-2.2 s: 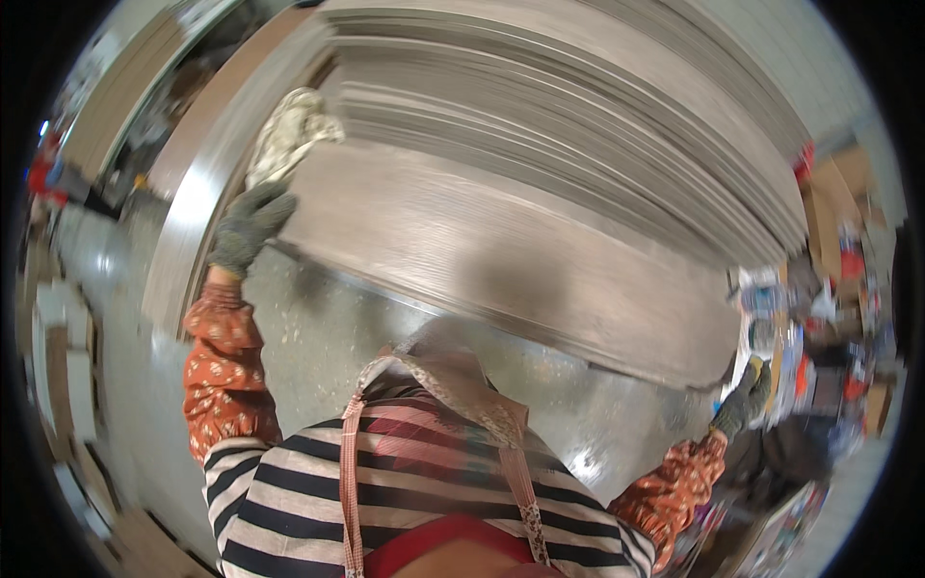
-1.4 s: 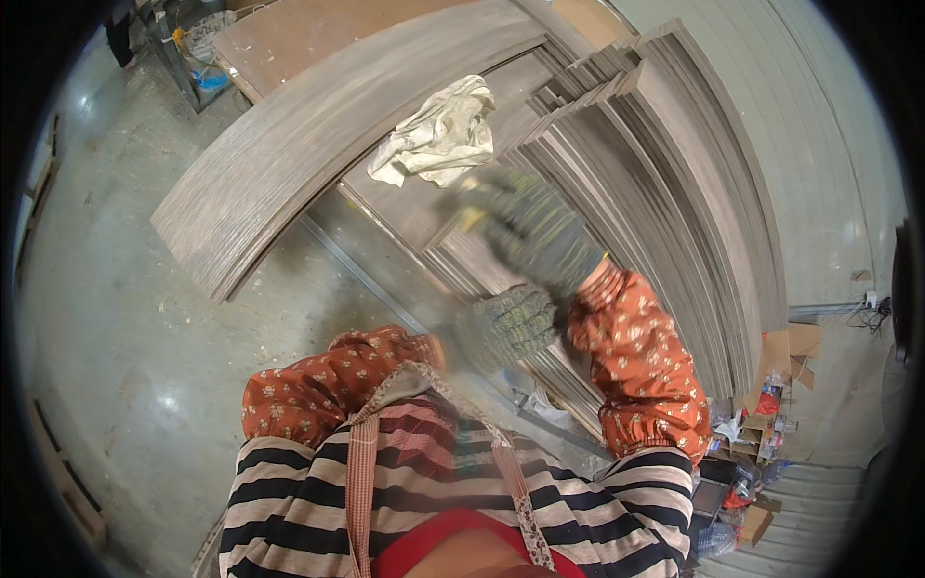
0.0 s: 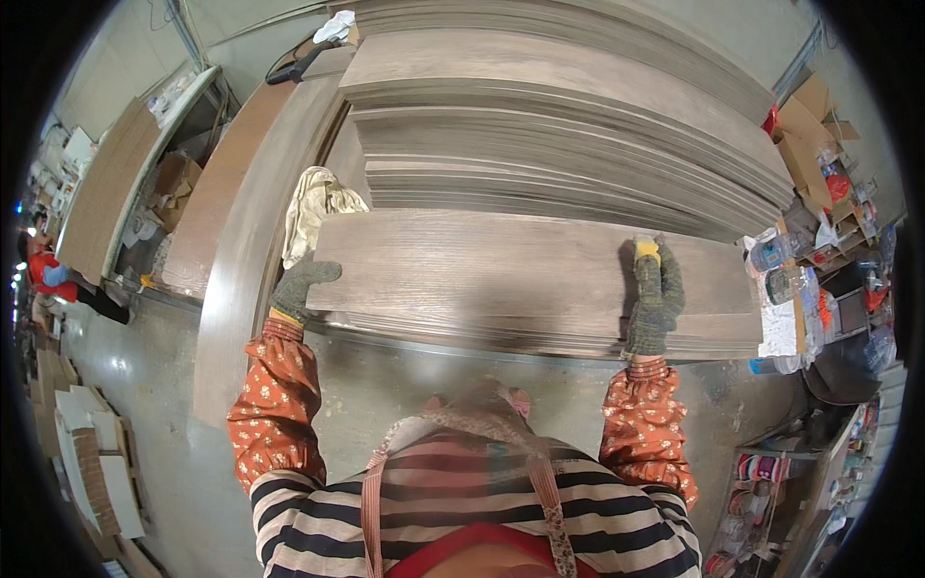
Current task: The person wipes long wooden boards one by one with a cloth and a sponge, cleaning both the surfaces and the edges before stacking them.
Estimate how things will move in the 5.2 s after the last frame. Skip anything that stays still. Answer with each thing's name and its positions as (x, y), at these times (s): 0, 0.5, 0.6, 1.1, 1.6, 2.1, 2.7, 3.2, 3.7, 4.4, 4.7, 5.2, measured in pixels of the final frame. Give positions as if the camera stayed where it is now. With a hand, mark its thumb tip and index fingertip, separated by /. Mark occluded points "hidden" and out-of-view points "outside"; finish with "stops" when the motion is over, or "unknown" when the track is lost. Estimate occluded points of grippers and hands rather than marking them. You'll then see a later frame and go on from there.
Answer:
cream cloth: (315, 205) (315, 205) (315, 205) (315, 205) (315, 205) (315, 205) (315, 205) (315, 205) (315, 205) (315, 205) (315, 205) (314, 226)
yellow sponge: (646, 250) (698, 233) (637, 230) (289, 246) (609, 249) (684, 239) (788, 266) (775, 255) (766, 299) (768, 283) hidden hidden
long gray-brown wooden board: (528, 267) (516, 269) (510, 270) (523, 269) (503, 273) (539, 271) (621, 268) (624, 273) (622, 292) (560, 285) (491, 285) (461, 309)
left hand: (342, 264)/(346, 244) (340, 291)/(335, 244) (344, 295)/(336, 247) (339, 293)/(333, 252) (338, 293)/(338, 266) (299, 291)/(290, 261) (248, 269)/(250, 270) (268, 303)/(268, 299) (305, 343)/(301, 330) (315, 342)/(313, 330) (327, 341)/(326, 327) (378, 351)/(395, 339)
right hand: (651, 260)/(659, 243) (690, 240)/(715, 222) (625, 242)/(653, 212) (332, 299)/(299, 254) (615, 282)/(612, 238) (667, 275)/(674, 240) (791, 272)/(796, 266) (778, 261)/(778, 253) (763, 305)/(771, 294) (765, 284)/(772, 277) (722, 244)/(733, 219) (323, 216)/(325, 165)

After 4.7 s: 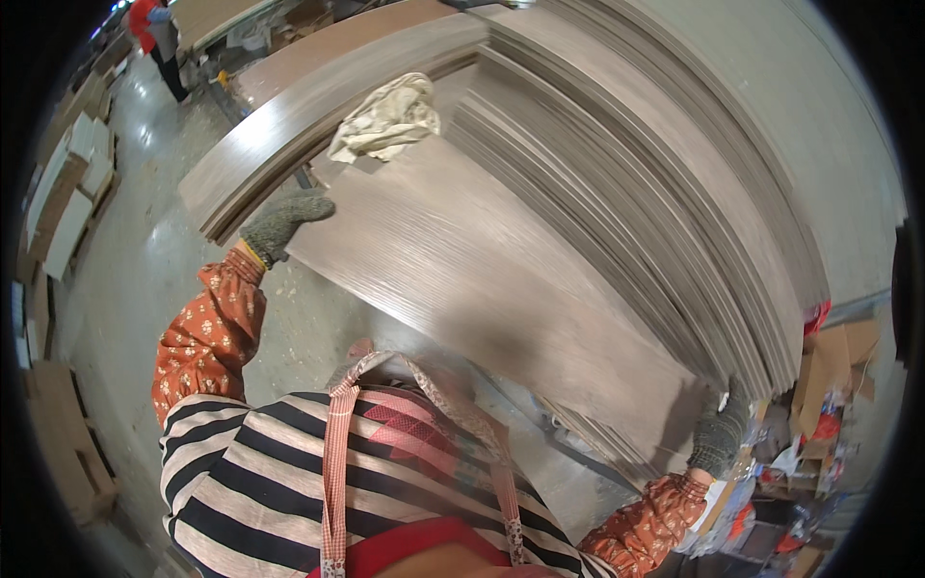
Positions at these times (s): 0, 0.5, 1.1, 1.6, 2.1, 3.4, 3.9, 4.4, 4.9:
cream cloth: (386, 118) (388, 121) (582, 221) (478, 284) (585, 317) (684, 421) (754, 492) (750, 470) (718, 494)
long gray-brown wooden board: (491, 275) (424, 261) (496, 321) (598, 397) (608, 402) (658, 412) (657, 392) (626, 360) (672, 415)
left hand: (323, 211)/(331, 203) (355, 252)/(378, 257) (379, 287)/(411, 275) (366, 273)/(387, 270) (330, 252)/(346, 196) (612, 339)/(593, 305) (605, 321)/(587, 279) (599, 304)/(575, 273) (605, 253)/(599, 230)
right hand: (711, 389)/(735, 375) (400, 117)/(434, 83) (669, 260)/(661, 202) (455, 305)/(492, 243) (564, 365)/(613, 302) (643, 402)/(697, 365) (765, 488)/(769, 484) (750, 471)/(775, 473) (740, 504)/(741, 504)

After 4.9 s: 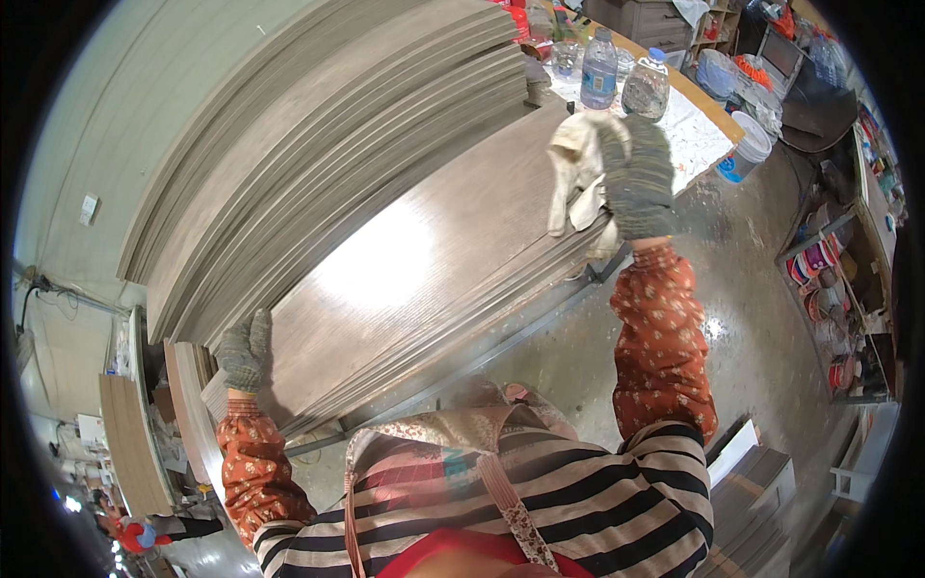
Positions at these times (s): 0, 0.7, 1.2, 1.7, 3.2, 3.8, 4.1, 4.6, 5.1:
cream cloth: (581, 171) (566, 185) (387, 331) (235, 360) (235, 377) stops
long gray-brown wooden board: (419, 253) (387, 294) (279, 364) (279, 364) (303, 334) (254, 436) (197, 419) (229, 439) (224, 399)
left hand: (265, 317)/(258, 313) (318, 300)/(311, 292) (387, 337)/(363, 289) (242, 371)/(246, 374) (239, 390)/(241, 389) (256, 556)/(242, 534) outside outside (276, 539)/(270, 544)
right hand: (610, 134)/(622, 126) (580, 176)/(587, 159) (381, 253)/(364, 203) (428, 238)/(409, 210) (449, 299)/(436, 247) (290, 407)/(247, 368) (215, 447)/(218, 450) (243, 444)/(225, 437) (252, 443)/(233, 429)

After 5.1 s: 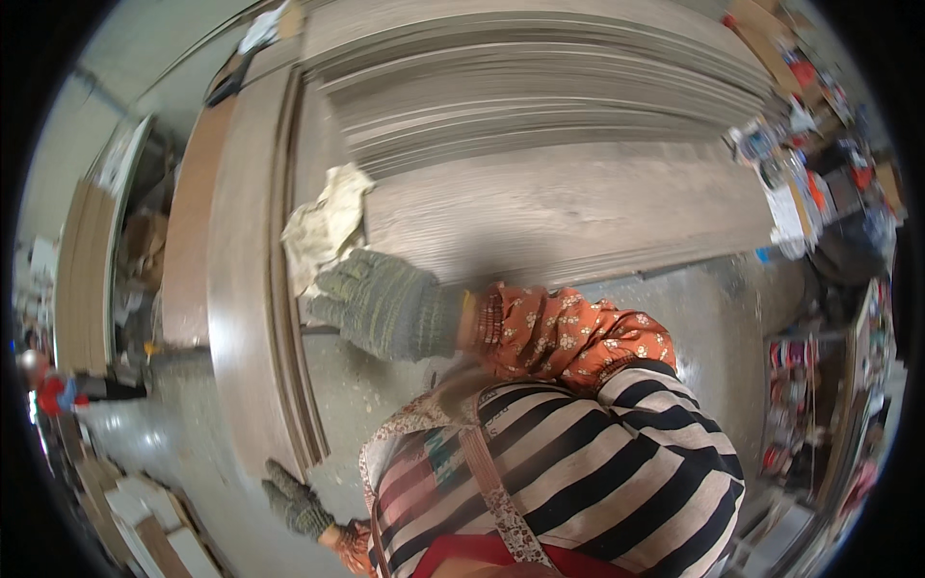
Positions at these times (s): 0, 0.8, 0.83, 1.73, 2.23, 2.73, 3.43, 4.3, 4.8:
yellow sponge: hidden (755, 201) (755, 201) (719, 226) (700, 243) (672, 267) (761, 229) (718, 236) (785, 229)
long gray-brown wooden board: (243, 253) (228, 294) stops
long gray-brown wooden board: (564, 214) (620, 214) (619, 216) (563, 203) stops
left hand: (277, 474)/(261, 479) (335, 285)/(316, 280) (333, 286)/(316, 280) (344, 291)/(344, 275) (367, 255)/(363, 246) (371, 267)/(373, 248) (326, 249)/(313, 235) (654, 191)/(654, 166) (655, 191)/(655, 167)
right hand: (351, 327)/(319, 296) (769, 211)/(775, 200) (768, 212)/(775, 198) (712, 241)/(726, 214) (393, 307)/(377, 290) (667, 279)/(673, 248) (753, 236)/(767, 220) (719, 248)/(727, 225) (775, 231)/(786, 219)

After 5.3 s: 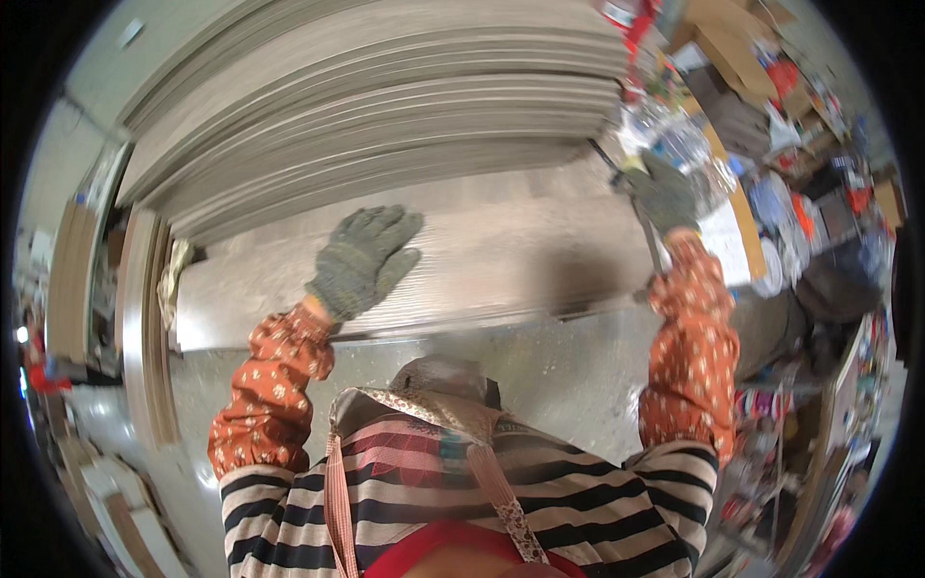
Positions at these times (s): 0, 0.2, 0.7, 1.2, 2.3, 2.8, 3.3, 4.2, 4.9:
cream cloth: (173, 279) (173, 279) (173, 279) (173, 279) (173, 279) (173, 279) (196, 255) (247, 421) (178, 417)
yellow sponge: (630, 168) (573, 191) (489, 197) (183, 280) (182, 344) (406, 321) (592, 359) hidden hidden
left hand: (410, 256)/(414, 220) (410, 251)/(407, 219) (258, 322)/(242, 303) (269, 330)/(256, 300) (178, 341)/(175, 331) (194, 287)/(191, 273) (199, 266)/(191, 254) (268, 411)/(249, 383) (220, 432)/(193, 390)
right hand: (627, 170)/(639, 156) (566, 193)/(585, 175) (474, 199)/(492, 181) (183, 281)/(188, 261) (188, 342)/(177, 325) (424, 334)/(404, 304) (582, 367)/(612, 353) (383, 365)/(397, 337) (263, 345)/(260, 308)

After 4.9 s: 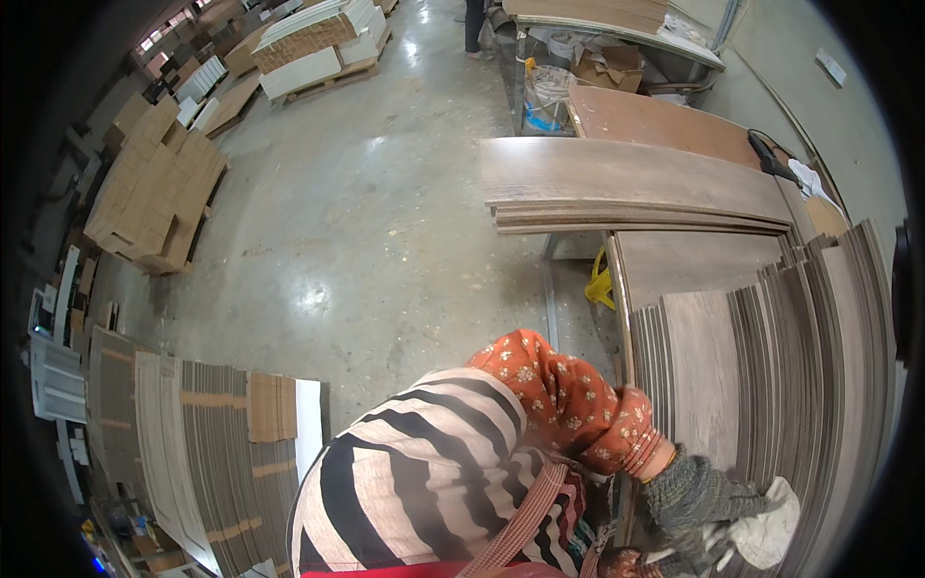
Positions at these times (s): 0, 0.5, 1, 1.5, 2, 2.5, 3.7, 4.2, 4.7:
cream cloth: (762, 526) (724, 530) hidden hidden hidden outside outside outside outside
long gray-brown wooden board: (704, 433) (704, 433) (710, 446) (758, 425) (687, 460) (660, 447) (662, 527) outside outside
left hand: (711, 536)/(760, 506) (711, 370)/(726, 328) (730, 306)/(714, 282) (739, 215)/(742, 193) (636, 259)/(654, 261) (629, 290)/(641, 279) (649, 278)/(651, 251) (692, 481)/(704, 472) (695, 469)/(707, 460)
right hand: (740, 523)/(766, 522) (711, 493)/(739, 491) (704, 502)/(734, 497) (704, 512)/(734, 505) outside outside outside outside outside

